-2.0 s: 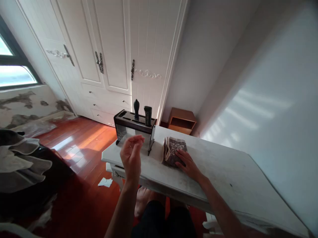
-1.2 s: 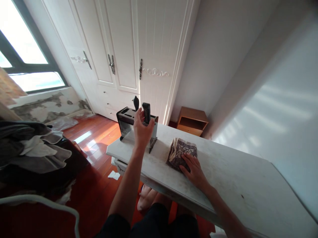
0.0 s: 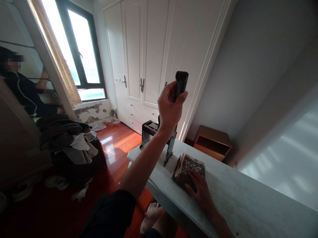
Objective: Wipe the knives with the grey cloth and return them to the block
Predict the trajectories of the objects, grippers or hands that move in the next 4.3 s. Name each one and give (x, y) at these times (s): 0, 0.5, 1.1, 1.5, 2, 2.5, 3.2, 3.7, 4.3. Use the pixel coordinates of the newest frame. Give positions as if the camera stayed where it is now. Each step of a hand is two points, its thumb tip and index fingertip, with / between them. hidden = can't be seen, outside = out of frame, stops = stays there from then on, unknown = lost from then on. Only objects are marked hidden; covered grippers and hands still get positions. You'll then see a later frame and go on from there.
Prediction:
black-handled steel cleaver: (179, 89) (183, 149) (192, 163) (201, 174) (209, 187) (214, 186) (241, 207) (236, 203) (226, 191)
grey patterned cloth: (188, 172) (188, 172) (188, 172) (229, 217) (233, 229) (238, 228) (243, 227) (249, 228) outside
left hand: (186, 93)/(181, 81) (190, 135)/(184, 126) (182, 150)/(177, 152) (173, 153)/(171, 164) (179, 166)/(174, 174) (184, 169)/(180, 177) (205, 189)/(202, 190) (219, 211)/(207, 215) (214, 206)/(206, 210)
right hand: (187, 184)/(188, 173) (190, 185)/(189, 177) (218, 202)/(215, 200) (234, 214)/(233, 211) (233, 220)/(239, 216) (247, 230)/(239, 219) (247, 221)/(247, 221) (252, 219)/(251, 214) outside

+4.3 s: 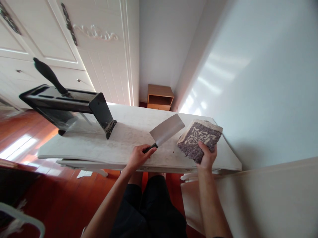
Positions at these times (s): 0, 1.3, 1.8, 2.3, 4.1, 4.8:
black-handled steel cleaver: (162, 133) (161, 139) (162, 135) (157, 130) (164, 133) (168, 144)
grey patterned cloth: (199, 139) (185, 137) (193, 138) (192, 137) (179, 136) (197, 134)
left hand: (156, 148)/(152, 154) (155, 151)/(153, 156) (154, 150)/(153, 153) (151, 146)/(148, 154) (155, 152)/(154, 151) (156, 158)/(155, 157)
right hand: (199, 142)/(207, 138) (177, 136)/(179, 123) (200, 137)/(200, 134) (199, 131)/(192, 129) (185, 126)/(182, 125) (192, 133)/(193, 126)

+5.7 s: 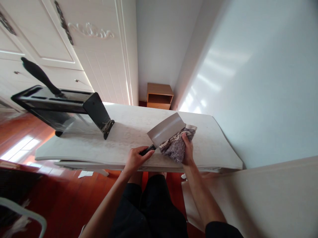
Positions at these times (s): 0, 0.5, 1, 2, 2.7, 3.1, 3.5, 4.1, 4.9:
black-handled steel cleaver: (162, 133) (159, 130) (157, 131) (157, 130) (158, 130) (155, 129) (154, 130) (150, 127) (149, 124)
grey patterned cloth: (177, 143) (167, 144) (191, 133) (167, 148) (164, 149) (171, 147) (175, 145) (180, 137) (156, 141)
left hand: (153, 151)/(152, 152) (152, 150)/(151, 152) (150, 148)/(149, 153) (151, 149)/(150, 153) (150, 151)/(151, 151) (149, 149)/(148, 154) (150, 148)/(149, 152) (146, 148)/(147, 150) (146, 148)/(146, 146)
right hand: (183, 133)/(181, 132) (170, 133)/(169, 135) (196, 129)/(196, 127) (168, 155)/(154, 146) (167, 159)/(152, 147) (172, 157)/(159, 145) (173, 149)/(176, 139) (185, 130)/(185, 127) (165, 134)/(159, 130)

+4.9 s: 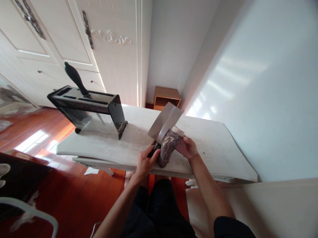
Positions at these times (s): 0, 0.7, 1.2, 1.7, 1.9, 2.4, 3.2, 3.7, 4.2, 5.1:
black-handled steel cleaver: (162, 127) (170, 131) (175, 135) (173, 141) (172, 139) (171, 140) (168, 136) (168, 144) (165, 149) (173, 144)
grey patterned cloth: (170, 144) (170, 144) (182, 140) (194, 136) (196, 133) (197, 133) (203, 138) (186, 150) (184, 146) (209, 144)
left hand: (159, 150)/(159, 149) (163, 153)/(162, 151) (165, 154)/(163, 152) (160, 154)/(157, 151) (159, 155)/(156, 152) (160, 155)/(158, 152) (159, 153)/(157, 151) (160, 155)/(159, 152) stops
right hand: (181, 138)/(173, 134) (172, 138)/(171, 138) unknown

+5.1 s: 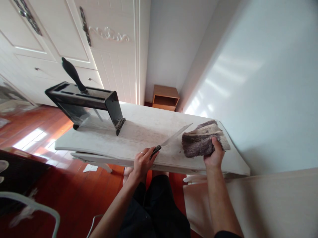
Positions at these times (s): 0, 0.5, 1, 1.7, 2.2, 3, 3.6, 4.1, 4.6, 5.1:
black-handled steel cleaver: (169, 139) (171, 136) (172, 134) (165, 129) (170, 121) (160, 131) (159, 125) (158, 127) (161, 127) (159, 125)
grey patterned cloth: (204, 139) (176, 148) (185, 145) (210, 138) (169, 140) (184, 130) (182, 136) (165, 144) (166, 142) (170, 139)
left hand: (157, 153)/(156, 147) (155, 148)/(154, 141) (153, 148)/(155, 144) (154, 145)/(152, 141) (153, 148)/(153, 142) (149, 142)/(149, 139) (145, 140)/(145, 139) (147, 138)/(145, 140) (151, 140)/(149, 141) (150, 140)/(148, 141)
right hand: (212, 138)/(215, 134) (192, 137)/(185, 135) (200, 136)/(191, 132) (213, 139)/(220, 132) (164, 153)/(156, 136) (177, 135)/(176, 122) (179, 144)/(182, 132) (163, 153)/(164, 140) (159, 145)/(161, 138) (169, 140)/(173, 139)

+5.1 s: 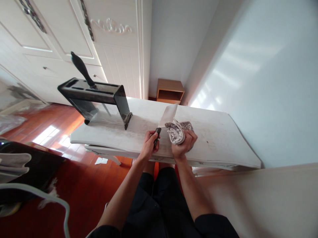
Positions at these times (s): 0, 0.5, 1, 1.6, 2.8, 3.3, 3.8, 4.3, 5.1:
black-handled steel cleaver: (166, 118) (166, 116) (169, 115) (164, 107) (156, 112) (155, 113) (162, 116) (163, 116) (159, 118)
grey patterned cloth: (178, 132) (183, 132) (166, 139) (164, 141) (169, 144) (173, 150) (186, 138) (172, 146) (173, 152)
left hand: (158, 133)/(156, 134) (152, 130)/(157, 131) (152, 129)/(157, 130) (153, 134)/(155, 133) (158, 131)/(162, 131) (158, 130)/(163, 128) (159, 130)/(164, 131) (162, 134)/(162, 133) (155, 128)/(160, 131)
right hand: (177, 133)/(182, 131) (176, 136)/(186, 129) (157, 149)/(154, 136) (161, 151)/(161, 139) (159, 157)/(155, 146) (165, 166)/(157, 155) (179, 146)/(187, 134) (162, 156)/(158, 147) (165, 166)/(159, 159)

